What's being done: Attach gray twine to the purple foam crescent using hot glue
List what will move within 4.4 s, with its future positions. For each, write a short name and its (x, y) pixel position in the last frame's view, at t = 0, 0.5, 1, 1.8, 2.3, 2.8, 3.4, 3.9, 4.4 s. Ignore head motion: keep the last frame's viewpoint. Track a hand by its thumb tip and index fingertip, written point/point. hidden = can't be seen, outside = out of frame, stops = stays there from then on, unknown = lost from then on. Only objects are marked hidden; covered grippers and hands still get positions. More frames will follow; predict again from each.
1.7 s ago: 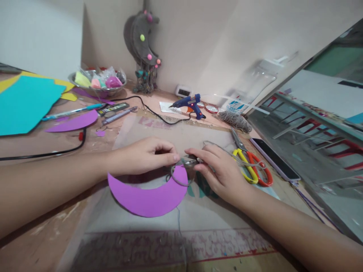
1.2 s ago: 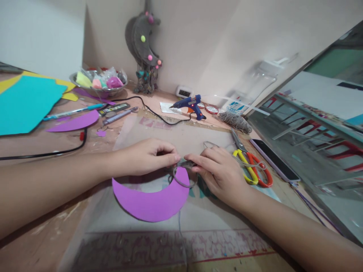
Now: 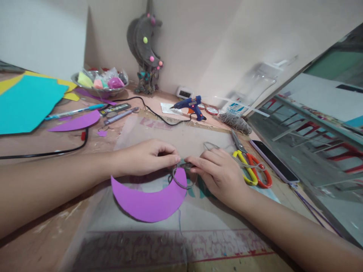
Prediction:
purple foam crescent: (155, 207) (158, 206) (158, 207) (158, 208) (160, 211) (161, 210) (163, 204) (161, 203) (160, 206)
small metal thread snips: (189, 165) (190, 164) (189, 165) (189, 165) (189, 166) (190, 165) (203, 174) (201, 177) (200, 180)
right hand: (191, 168)/(186, 161) (192, 169)/(186, 158) (190, 169)/(183, 159) (191, 168)/(185, 161) (189, 171)/(184, 162) (191, 169)/(186, 161) (191, 173)/(189, 176) (190, 176)/(189, 179) (189, 178)/(188, 181)

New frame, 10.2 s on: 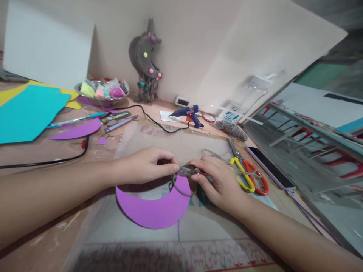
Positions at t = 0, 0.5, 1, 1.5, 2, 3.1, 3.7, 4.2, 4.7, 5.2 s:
purple foam crescent: (159, 213) (159, 214) (164, 207) (164, 212) (163, 220) (166, 220) (165, 217) (167, 216) stops
small metal thread snips: (191, 171) (196, 184) (199, 180) (202, 182) (197, 185) (199, 183) (199, 183) (199, 183) (202, 180) (200, 178)
left hand: (179, 168)/(175, 176) (183, 171)/(175, 178) (180, 169)/(176, 175) (177, 150)/(172, 163) (179, 172)/(178, 176) (180, 170)/(176, 177) (178, 172)/(185, 170) (181, 173)/(180, 171) (179, 173)/(180, 176) (179, 168)/(178, 174)
right hand: (191, 177)/(188, 168) (188, 185)/(186, 187) (189, 181)/(188, 183) (189, 181)/(191, 185) (190, 186)/(185, 187) (190, 183)/(187, 184) (190, 182)/(188, 183) (190, 183)/(188, 184) (192, 181)/(190, 181) (191, 178)/(190, 181)

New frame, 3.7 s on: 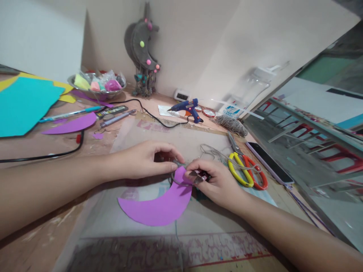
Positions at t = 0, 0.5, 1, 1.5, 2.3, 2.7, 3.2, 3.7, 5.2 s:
purple foam crescent: (163, 212) (165, 210) (168, 210) (166, 212) (155, 210) (153, 213) (153, 213) (153, 213) (156, 215)
small metal thread snips: (197, 178) (197, 178) (200, 174) (199, 172) (187, 167) stops
left hand: (176, 167)/(183, 165) (178, 167)/(179, 166) (177, 168)/(178, 170) (177, 163)/(176, 169) (176, 162)/(170, 171) stops
right hand: (188, 177)/(186, 177) (188, 178)/(186, 179) (191, 176)/(189, 176) (189, 173)/(188, 176) (190, 171)/(183, 163) stops

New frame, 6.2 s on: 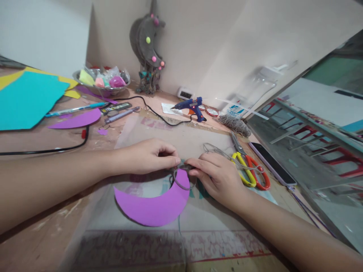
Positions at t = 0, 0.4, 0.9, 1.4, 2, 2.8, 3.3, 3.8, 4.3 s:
purple foam crescent: (159, 212) (159, 208) (160, 208) (158, 210) (173, 195) (198, 162) (190, 168) (191, 180) (193, 185)
gray twine strand: (178, 183) (179, 182) (179, 184) (178, 184) (184, 169) (183, 152) (180, 158) (181, 166) (180, 168)
small metal thread snips: (188, 167) (190, 166) (189, 167) (188, 167) (209, 172) (199, 192) (201, 176) (205, 178) (191, 168)
left hand: (181, 162)/(173, 170) (181, 161)/(174, 170) (180, 162)/(175, 170) (180, 162)/(174, 171) (181, 150)/(175, 161) (184, 152)/(174, 164) (182, 158)/(174, 166) (184, 159)/(175, 168) (182, 161)/(171, 169)
right hand: (190, 172)/(185, 164) (190, 171)/(186, 163) (190, 173)/(186, 163) (189, 172)/(185, 164) (190, 174)/(193, 169) (201, 176)/(193, 175) (194, 171)/(190, 161) (191, 172)/(193, 178) (192, 176)/(187, 164)

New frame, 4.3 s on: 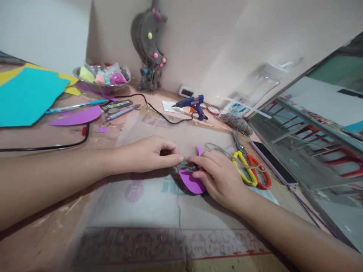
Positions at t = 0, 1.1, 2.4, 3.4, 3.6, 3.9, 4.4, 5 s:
purple foam crescent: (194, 184) (194, 187) (194, 189) (192, 189) (193, 188) (194, 172) (209, 153) (184, 159)
gray twine strand: (181, 166) (182, 168) (183, 168) (181, 170) (182, 170) (179, 161) (188, 147) (179, 155)
small metal thread snips: (192, 166) (190, 168) (190, 169) (186, 171) (186, 170) (205, 162) (219, 166) (221, 135)
left hand: (183, 160)/(173, 167) (183, 162)/(173, 169) (183, 162)/(173, 169) (182, 163)/(173, 170) (182, 163)/(173, 170) (184, 151)/(173, 161) (179, 134)/(182, 148) (189, 102)/(179, 127)
right hand: (193, 174)/(188, 162) (190, 174)/(186, 165) (189, 174)/(187, 165) (187, 175)/(185, 166) (188, 175)/(186, 166) (193, 173)/(194, 155) (224, 159)/(203, 150) (192, 137)/(204, 157)

